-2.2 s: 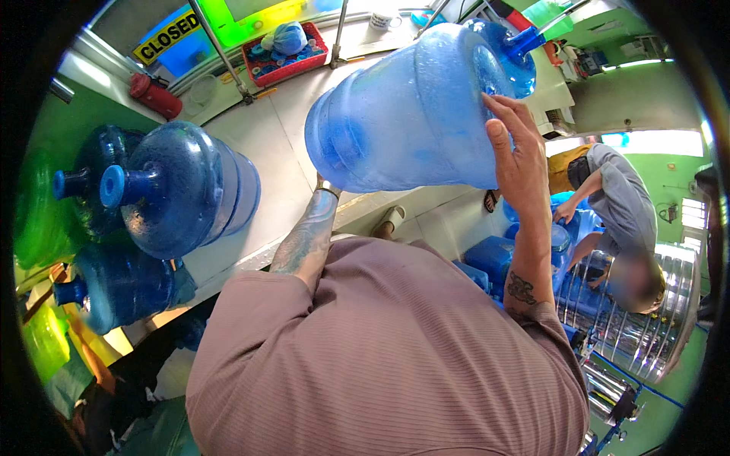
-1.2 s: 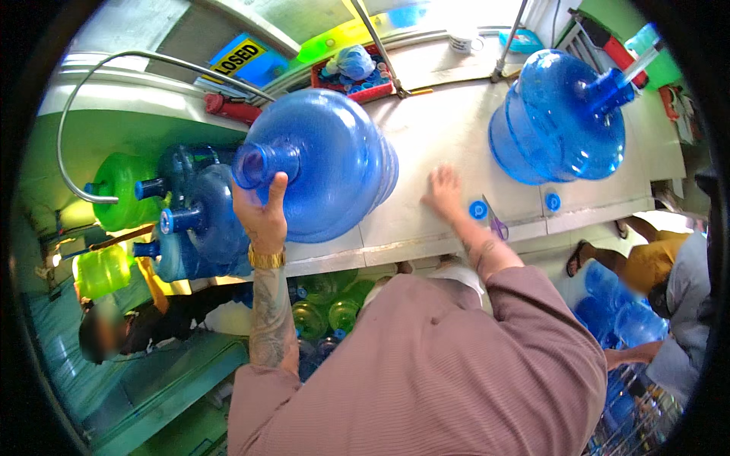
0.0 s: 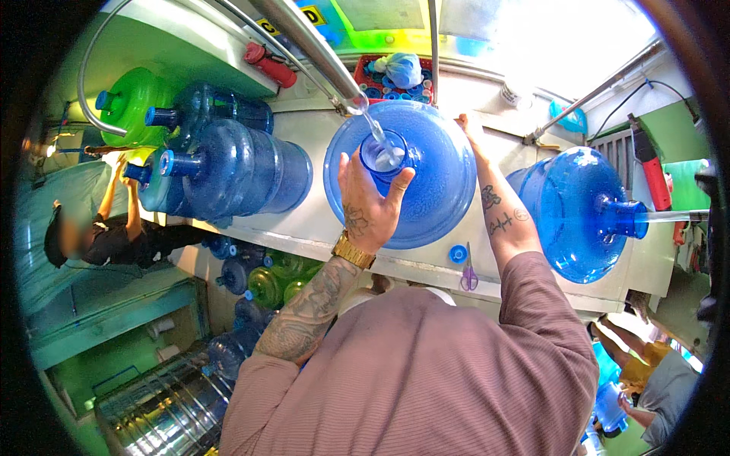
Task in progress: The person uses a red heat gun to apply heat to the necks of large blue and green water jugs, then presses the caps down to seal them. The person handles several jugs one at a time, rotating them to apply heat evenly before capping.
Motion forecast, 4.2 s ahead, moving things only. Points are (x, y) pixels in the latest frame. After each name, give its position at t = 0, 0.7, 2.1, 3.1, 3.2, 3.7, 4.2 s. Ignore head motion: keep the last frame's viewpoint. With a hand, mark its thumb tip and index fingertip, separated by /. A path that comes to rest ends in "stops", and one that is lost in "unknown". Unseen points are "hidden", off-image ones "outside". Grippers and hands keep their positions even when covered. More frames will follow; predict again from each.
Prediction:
light blue water jug: (400, 174) (404, 180) (284, 204) stops
darker blue water jug: (242, 171) (242, 171) (241, 169) (267, 198) (274, 196) (287, 192) (253, 177)
blue jug cap: (168, 163) (168, 163) (185, 129) (455, 254) stops
left hand: (416, 176)/(369, 146) (420, 172)/(378, 139) (180, 138)/(195, 119) (196, 208)/(215, 195) (217, 205)/(237, 193) (250, 195)/(272, 186) (189, 175)/(198, 166)
right hand: (450, 143)/(456, 128) (468, 268)/(478, 258) (180, 147)/(190, 126) (280, 234)/(300, 212) (238, 241)/(260, 211) (186, 243)/(200, 204) (355, 175)/(370, 180)

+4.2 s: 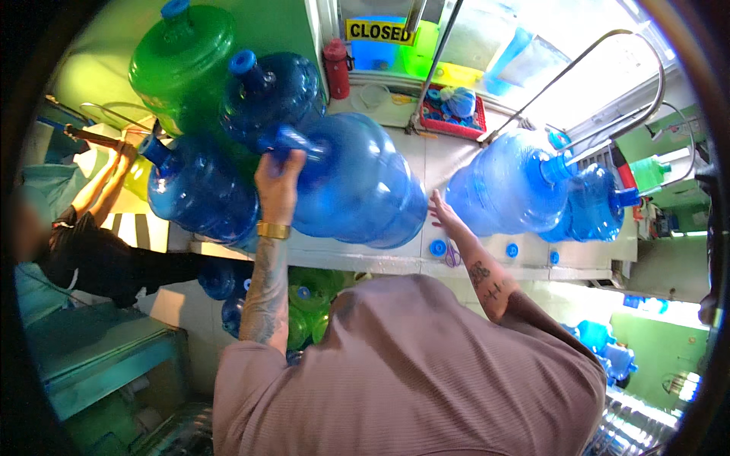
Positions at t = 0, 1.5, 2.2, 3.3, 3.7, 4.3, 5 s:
darker blue water jug: (348, 180) (390, 159) (381, 166) stops
blue jug cap: (438, 247) (438, 247) (438, 247) (438, 247) (438, 247) (384, 237) (381, 243)
left hand: (299, 156)/(294, 152) (406, 141)/(374, 102) (444, 293)/(441, 268) (279, 263)/(257, 257) (416, 277)/(418, 254) (384, 259)/(376, 236) (493, 273)/(499, 252)
right hand: (433, 188)/(432, 195) (446, 231)/(448, 224) (480, 256)/(480, 245) (451, 269)/(456, 255) (460, 291)/(467, 281) (512, 341)/(515, 341) (541, 309)/(543, 306)

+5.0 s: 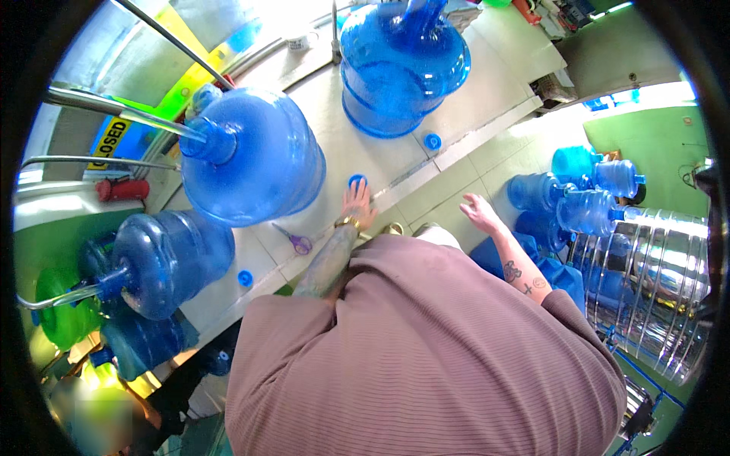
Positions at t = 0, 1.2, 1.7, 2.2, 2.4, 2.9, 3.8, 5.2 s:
blue jug cap: (357, 182) (313, 213) stops
left hand: (374, 210)/(365, 185) (337, 267)/(318, 276) (223, 236)/(214, 233) (196, 157)/(164, 146) (242, 136)/(206, 130) (245, 148)/(208, 148) (224, 144)/(208, 139) (192, 127)/(186, 144)
right hand: (460, 207)/(466, 197) (412, 159)/(412, 158) (400, 176)/(401, 175) (441, 190)/(442, 192) (375, 156)/(371, 157) (290, 96)/(297, 98) (475, 99)/(469, 99) (381, 2)/(386, 9)

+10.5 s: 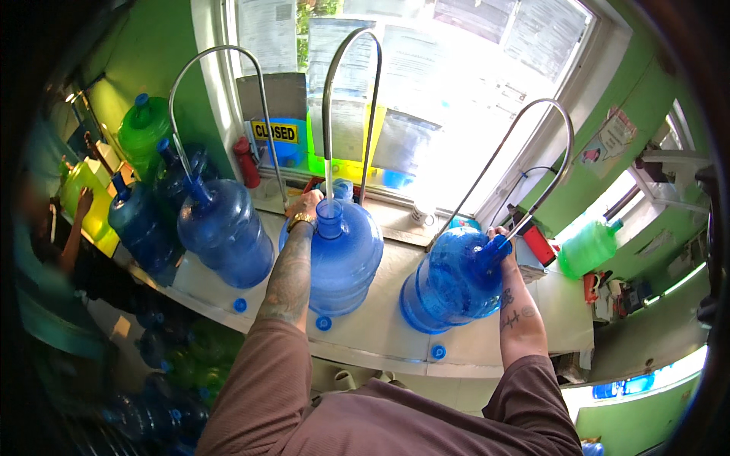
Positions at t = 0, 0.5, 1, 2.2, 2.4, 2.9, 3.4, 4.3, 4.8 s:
left hand: (330, 196)/(320, 199) (325, 197)/(314, 199) (325, 198)/(314, 199) (336, 195)/(322, 199) (336, 195)/(318, 179) (333, 194)/(312, 172) (332, 195)/(307, 171) stops
right hand: (489, 227)/(491, 235) (486, 230)/(488, 237) (488, 228)/(490, 233) (495, 225)/(496, 231) (495, 226)/(499, 222) (496, 227)/(507, 215) stops

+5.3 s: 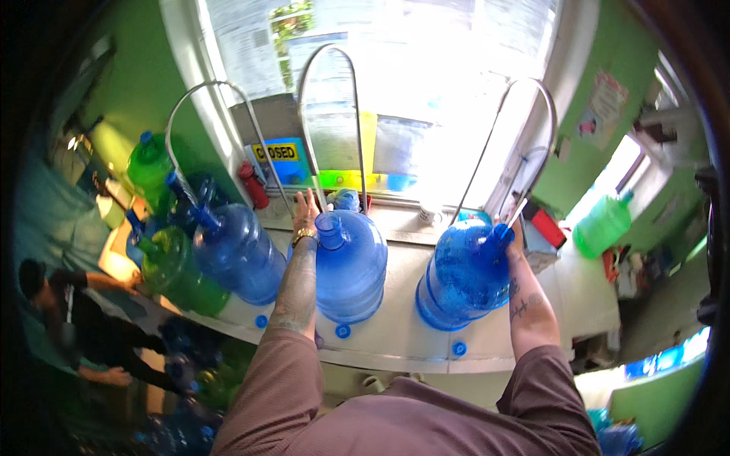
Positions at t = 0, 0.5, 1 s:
left hand: (331, 208)/(306, 188) (338, 205)/(312, 189) (333, 208)/(321, 207)
right hand: (498, 217)/(510, 202) (503, 215)/(515, 201) (495, 220)/(495, 227)

